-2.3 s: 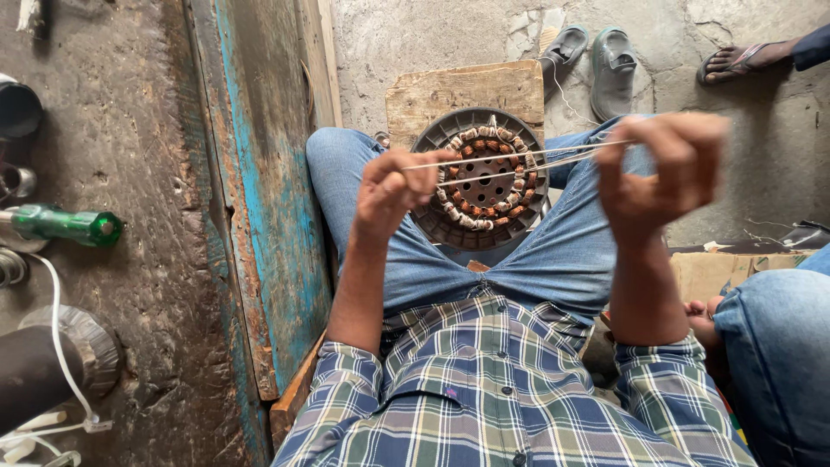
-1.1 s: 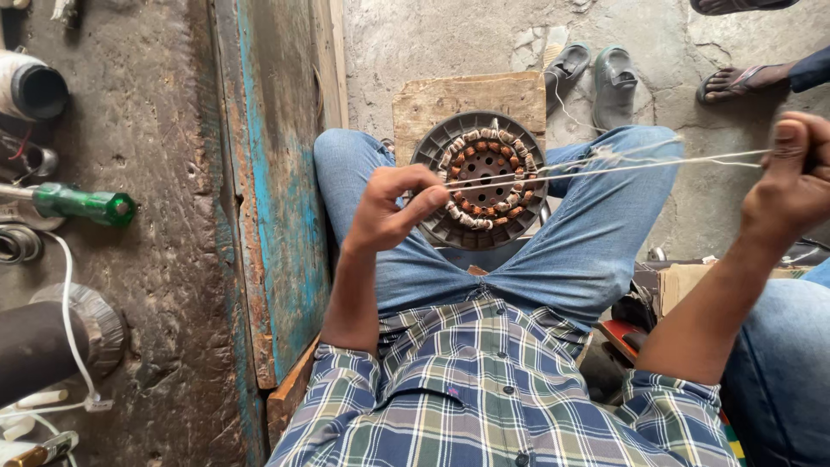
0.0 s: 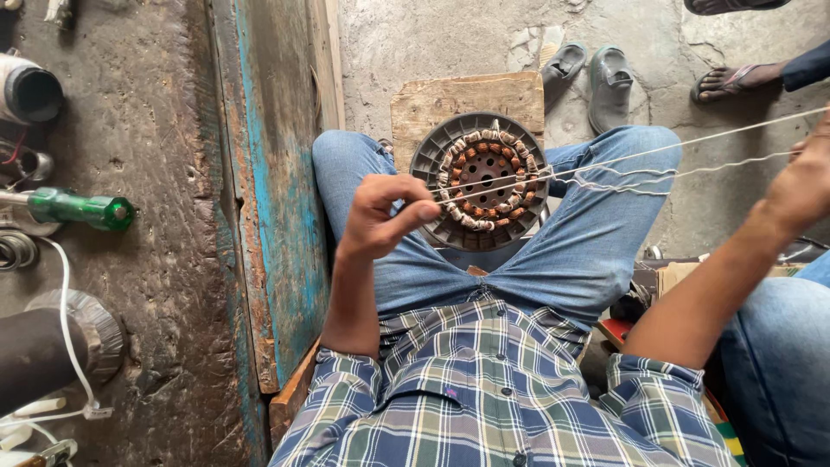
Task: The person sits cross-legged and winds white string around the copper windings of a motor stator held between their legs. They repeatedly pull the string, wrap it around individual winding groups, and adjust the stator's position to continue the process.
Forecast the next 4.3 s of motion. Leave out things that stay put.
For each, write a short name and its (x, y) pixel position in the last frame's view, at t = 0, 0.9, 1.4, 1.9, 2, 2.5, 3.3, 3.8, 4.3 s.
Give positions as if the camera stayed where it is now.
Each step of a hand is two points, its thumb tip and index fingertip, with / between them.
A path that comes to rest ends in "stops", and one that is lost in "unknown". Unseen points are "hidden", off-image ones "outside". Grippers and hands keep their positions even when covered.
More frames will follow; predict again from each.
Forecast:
white string: (610, 170) (604, 180) (591, 180) (609, 179) (613, 178) (630, 175) stops
left hand: (433, 208)/(433, 213) (449, 205)/(446, 208) (497, 231)/(494, 226) (472, 207)/(466, 204) (480, 203)/(469, 201) (435, 152)/(432, 159) (438, 155)/(435, 164) (439, 155)/(436, 163) (492, 179)/(483, 162)

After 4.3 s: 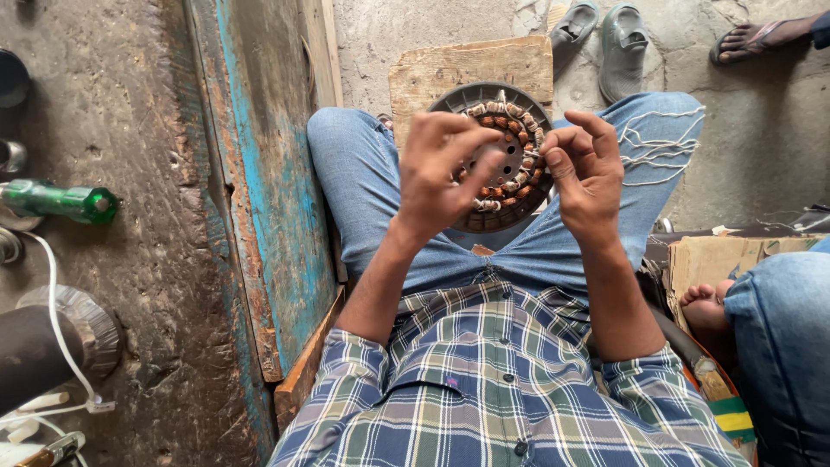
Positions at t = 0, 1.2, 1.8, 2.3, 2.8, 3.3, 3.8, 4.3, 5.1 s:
white string: (646, 149) (657, 151) (510, 140) (567, 142) (573, 150) (589, 150) (612, 146) stops
left hand: (498, 154)/(488, 136) (540, 183)/(538, 156) (273, 126)/(301, 147) (418, 146)/(427, 153) (477, 185)/(473, 189) (483, 172)/(479, 174) (472, 174)/(469, 177) (420, 148)/(422, 155) (458, 165)/(454, 171)
right hand: (548, 152)/(567, 115) (545, 147)/(557, 138) (659, 146)/(661, 135) (722, 73)/(756, 53) (683, 131)/(667, 144) (632, 121)/(651, 76) (777, 73)/(750, 79) (751, 69)/(798, 42) (709, 130)/(755, 76)

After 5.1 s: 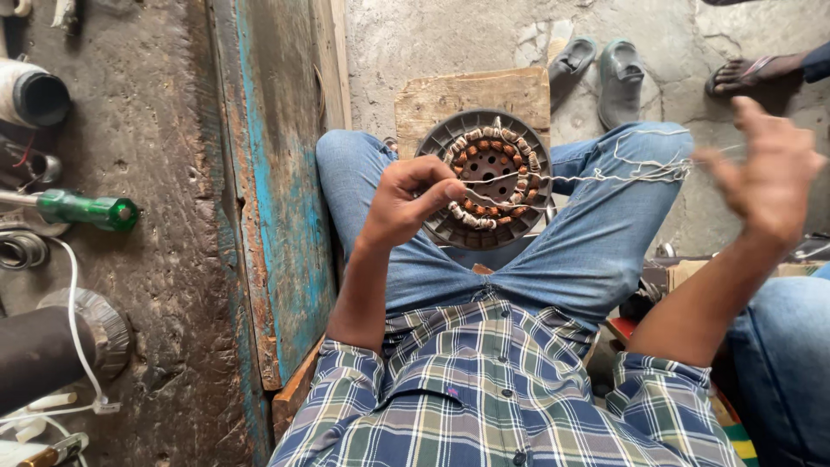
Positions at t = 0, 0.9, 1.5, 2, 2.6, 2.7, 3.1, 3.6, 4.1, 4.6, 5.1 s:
white string: (603, 175) (629, 175) (647, 172) (650, 169) (637, 169) (637, 169) (638, 171) (547, 181) (586, 168) (595, 165) (602, 159)
left hand: (458, 186)/(454, 192) (479, 182)/(476, 184) (491, 179)/(478, 180) (487, 175)/(476, 176) (530, 183)/(525, 157) (531, 183)/(527, 162) (519, 186)/(511, 181) (507, 211)/(492, 213) (463, 187)/(467, 192) (506, 207)/(502, 205) (471, 190)/(473, 191)
right hand: (702, 158)/(743, 108) (786, 115)/(800, 112) (532, 186)/(514, 157) (534, 184)/(538, 154) (537, 171)/(549, 134) (537, 173)/(552, 145) (524, 190)/(527, 162) (565, 168)/(575, 153) (710, 119)/(724, 87) (552, 217)/(539, 207) (738, 114)/(767, 89)

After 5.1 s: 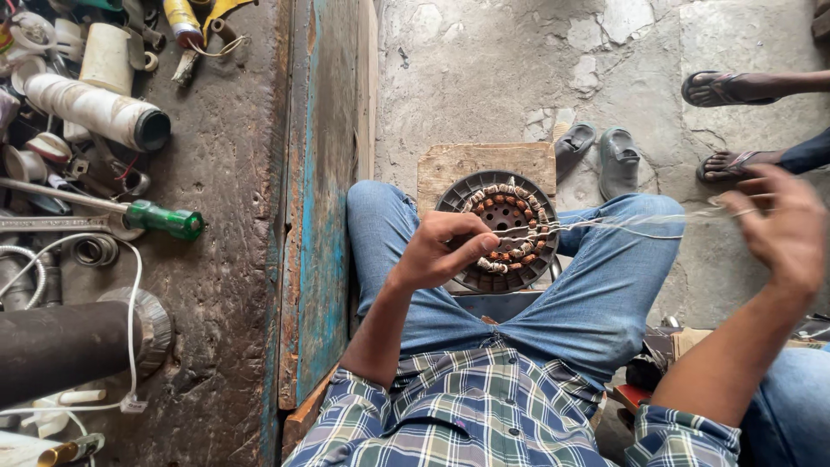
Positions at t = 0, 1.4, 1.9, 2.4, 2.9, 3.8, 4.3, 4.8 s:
white string: (603, 224) (602, 227) (605, 234) (610, 232) (601, 239) (648, 233) stops
left hand: (486, 241)/(487, 242) (493, 259)/(489, 260) (507, 273)/(504, 271) (489, 255)/(487, 258) (479, 260)/(476, 262) (520, 193)/(510, 163) (502, 209)/(500, 189) (505, 209)/(502, 190)
right hand: (724, 196)/(747, 177) (745, 205)/(729, 209) (524, 295)/(526, 254) (742, 191)/(779, 174) (734, 234)/(709, 241) (537, 234)/(537, 218) (534, 230)/(531, 215) (551, 239)/(534, 219)

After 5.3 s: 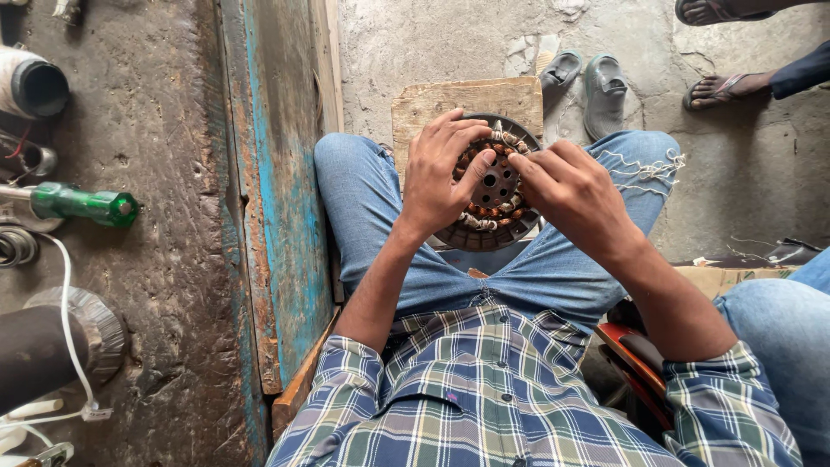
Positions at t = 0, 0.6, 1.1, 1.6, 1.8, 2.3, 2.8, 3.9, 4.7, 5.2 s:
white string: (635, 173) (641, 173) (633, 171) (629, 171) (644, 172) (574, 171) (621, 170) (575, 175) (619, 174) (602, 168)
left hand: (491, 156)/(486, 133) (490, 155)/(486, 134) (525, 181)/(522, 163) (513, 191)/(509, 184) (513, 183)/(518, 158) (509, 165)/(509, 153) (516, 194)/(523, 181) (509, 211)/(508, 211) (521, 229)/(515, 222) (427, 196)/(431, 204)
right hand: (525, 186)/(514, 157) (523, 180)/(519, 160) (530, 176)/(546, 146) (520, 179)/(518, 161) (547, 155)/(553, 147) (561, 167)/(576, 152) (529, 195)/(533, 189) (585, 201)/(622, 132) (548, 241)/(544, 178) unknown

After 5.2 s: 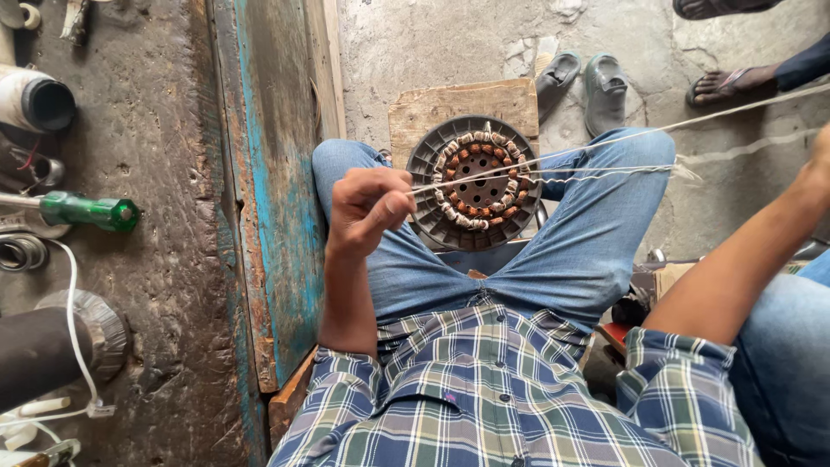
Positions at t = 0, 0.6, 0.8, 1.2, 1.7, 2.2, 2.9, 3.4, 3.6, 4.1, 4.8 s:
white string: (590, 166) (589, 162) (593, 167) (550, 185) (627, 166) (618, 166) stops
left hand: (420, 198)/(425, 206) (448, 202)/(446, 205) (447, 194)/(448, 203) (473, 210)/(471, 212) (499, 186)/(502, 172) (500, 183)/(496, 174) (502, 188)/(505, 174) (500, 192)/(507, 182) (497, 187)/(504, 172) (504, 192)/(512, 174) (500, 203)/(501, 191)

